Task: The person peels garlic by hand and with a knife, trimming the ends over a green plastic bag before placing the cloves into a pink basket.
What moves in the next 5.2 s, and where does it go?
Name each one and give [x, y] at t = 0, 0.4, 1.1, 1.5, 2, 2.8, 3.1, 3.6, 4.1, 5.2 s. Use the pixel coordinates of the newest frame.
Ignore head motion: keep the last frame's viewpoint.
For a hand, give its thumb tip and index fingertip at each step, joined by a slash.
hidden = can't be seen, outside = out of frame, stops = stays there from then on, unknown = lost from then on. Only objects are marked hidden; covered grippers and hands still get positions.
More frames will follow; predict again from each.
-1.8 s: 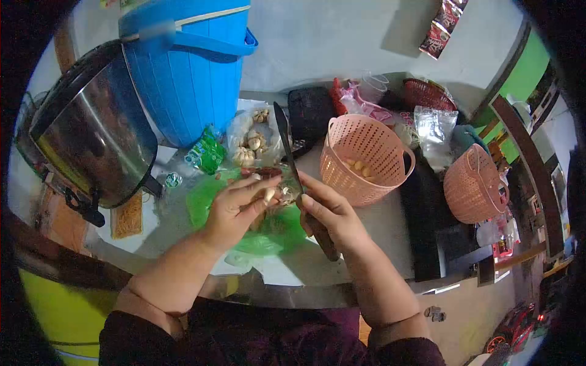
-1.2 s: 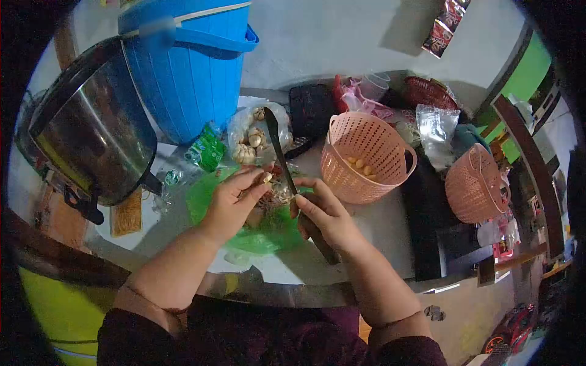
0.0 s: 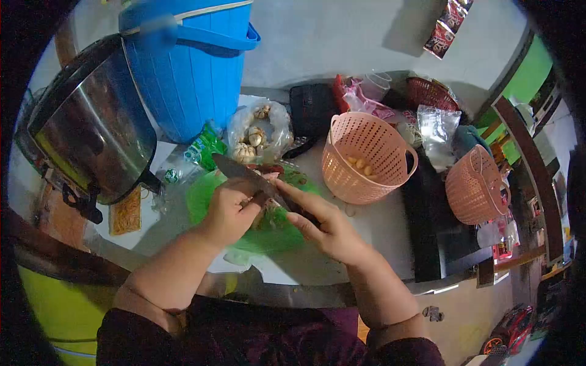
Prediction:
large dark kitchen knife: [267, 188] [283, 188] [288, 180] [288, 177] [276, 177] [279, 185] [291, 181] [292, 178] [294, 158] [262, 180]
garlic clove: hidden [272, 182] [270, 181] [269, 180] [270, 181] [270, 184] [269, 184] [263, 176] [262, 148] [268, 171]
left hand: [262, 198]/[273, 179] [263, 198]/[269, 189] [258, 194]/[271, 171] [253, 192]/[270, 164] [264, 194]/[275, 175] [260, 183]/[271, 176] [264, 185]/[274, 181] [259, 177]/[265, 166] [255, 152]/[261, 141] [258, 177]/[265, 165]
right hand: [291, 220]/[282, 182] [294, 215]/[285, 184] [300, 207]/[291, 178] [300, 204]/[296, 172] [295, 211]/[289, 184] [292, 213]/[283, 185] [302, 203]/[293, 180] [300, 198]/[298, 174] [301, 177]/[295, 145] [286, 214]/[279, 177]

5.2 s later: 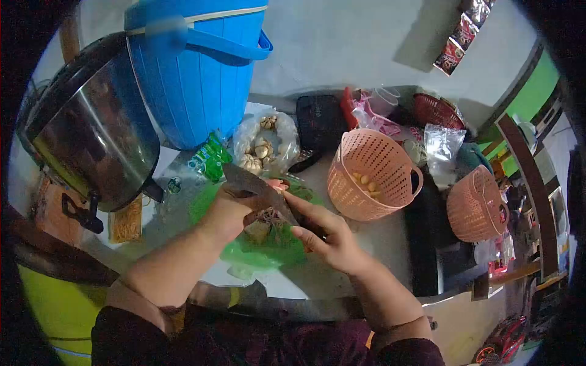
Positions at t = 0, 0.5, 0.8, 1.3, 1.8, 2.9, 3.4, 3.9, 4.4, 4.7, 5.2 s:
large dark kitchen knife: [273, 199] [301, 192] [309, 193] [287, 197] [286, 200] [317, 202] [286, 198] [286, 202] [284, 204] [283, 204] [285, 198]
right hand: [295, 235]/[290, 197] [307, 220]/[300, 188] [315, 215]/[306, 184] [299, 228]/[292, 190] [298, 231]/[289, 195] [315, 210]/[313, 180] [298, 226]/[299, 187] [297, 232]/[292, 193] [297, 235]/[290, 196] [296, 235]/[289, 196] [298, 229]/[292, 193]

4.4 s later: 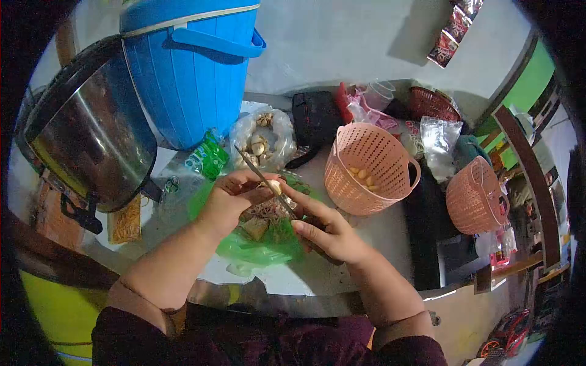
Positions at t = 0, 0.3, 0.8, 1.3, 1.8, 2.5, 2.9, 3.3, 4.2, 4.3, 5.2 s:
large dark kitchen knife: [280, 199] [279, 199] [281, 192] [276, 197] [269, 200] [286, 192] [271, 200] [271, 201] [287, 188] [295, 184] [292, 182]
garlic clove: [274, 187] [273, 187] [274, 187] [272, 185] [271, 185] [273, 183] [272, 185] [272, 185] [275, 189] [276, 191] [265, 178]
right hand: [294, 229]/[286, 191] [293, 229]/[286, 190] [295, 223]/[288, 187] [293, 231]/[285, 190] [293, 231]/[284, 192] [301, 225]/[292, 188] [293, 232]/[283, 193] [294, 234]/[283, 194] [300, 219]/[291, 185] [305, 215]/[297, 181] [302, 211]/[300, 181]

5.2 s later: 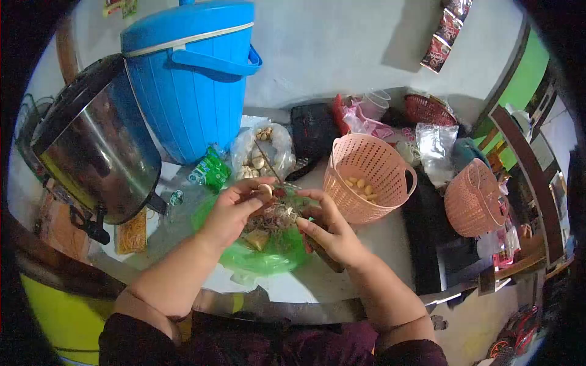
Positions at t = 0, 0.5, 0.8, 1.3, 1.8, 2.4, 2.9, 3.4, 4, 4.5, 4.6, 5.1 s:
large dark kitchen knife: [289, 194] [272, 208] [271, 209] [287, 209] [269, 210] [292, 201] [269, 208] [271, 206] [291, 207] [295, 198] [288, 202] [283, 206]
garlic clove: [265, 191] [271, 198] [270, 199] [271, 203] [270, 199] [273, 199] [272, 198] [271, 198] [275, 201] stops
left hand: [261, 199]/[268, 183] [269, 210]/[271, 192] [266, 211]/[271, 193] [266, 209]/[271, 192] [269, 212]/[278, 190] [270, 207]/[277, 192] [269, 211]/[277, 194] [270, 213]/[278, 197] [272, 211]/[279, 202] [270, 206]/[278, 197] [269, 208]/[278, 199] [271, 214]/[282, 201]
right hand: [300, 221]/[298, 193] [290, 238]/[285, 198] [289, 239]/[284, 199] [294, 231]/[285, 201] [288, 238]/[284, 196] [299, 222]/[291, 195] [292, 238]/[285, 199] [287, 235]/[285, 196] [297, 223]/[291, 199] [302, 218]/[297, 189] [298, 225]/[291, 196] [293, 230]/[288, 203]

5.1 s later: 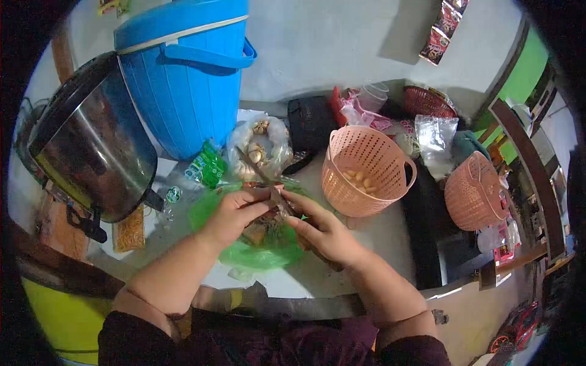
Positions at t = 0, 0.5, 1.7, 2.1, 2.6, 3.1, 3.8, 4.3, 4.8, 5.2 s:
large dark kitchen knife: [279, 199] [275, 199] [288, 194] [276, 202] [264, 213] [260, 212] [266, 209] [270, 205] [264, 201] [268, 198]
garlic clove: [272, 196] [271, 192] [265, 190] [261, 193] [262, 201] [260, 197] [259, 197] [260, 197] [264, 195] [267, 194]
left hand: [267, 208]/[279, 195] [268, 206]/[279, 190] [252, 184]/[266, 183] [255, 188]/[267, 176] [257, 195]/[265, 169] [259, 196]/[267, 169] [258, 198]/[262, 168] [254, 200]/[261, 168] [254, 199]/[261, 168] [262, 202]/[269, 187]
right hand: [290, 224]/[285, 196] [287, 228]/[283, 194] [297, 212]/[287, 198] [291, 230]/[287, 190] [288, 239]/[276, 207] [285, 238]/[276, 203] [286, 234]/[275, 200] [288, 232]/[276, 199] [286, 230]/[277, 199] [287, 229]/[283, 189]

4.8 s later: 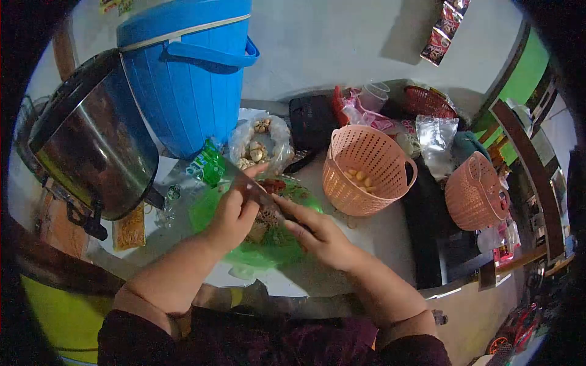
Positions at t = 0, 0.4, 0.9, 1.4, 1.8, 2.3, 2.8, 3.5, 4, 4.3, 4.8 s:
large dark kitchen knife: [266, 199] [270, 196] [274, 199] [275, 198] [277, 200] [290, 191] [289, 190] [302, 188] [289, 194] [295, 190] [295, 190]
garlic clove: [266, 193] [269, 192] [273, 191] [276, 190] [276, 191] [277, 195] [278, 197] [276, 194] stops
left hand: [255, 197]/[263, 166] [263, 200]/[271, 185] [264, 205]/[272, 187] [264, 206]/[272, 192] [264, 207]/[272, 194] [269, 204]/[272, 193] [267, 207]/[272, 198] [269, 201]/[274, 194] [266, 199]/[274, 190] [263, 194]/[275, 188] [260, 193]/[275, 186]
right hand: [287, 228]/[279, 197] [288, 227]/[285, 187] [288, 227]/[285, 189] [292, 224]/[287, 187] [293, 224]/[286, 189] [303, 214]/[292, 190] [305, 216]/[293, 191] [311, 206]/[298, 186] [303, 219]/[291, 189] [307, 211]/[292, 190] [305, 214]/[294, 188]

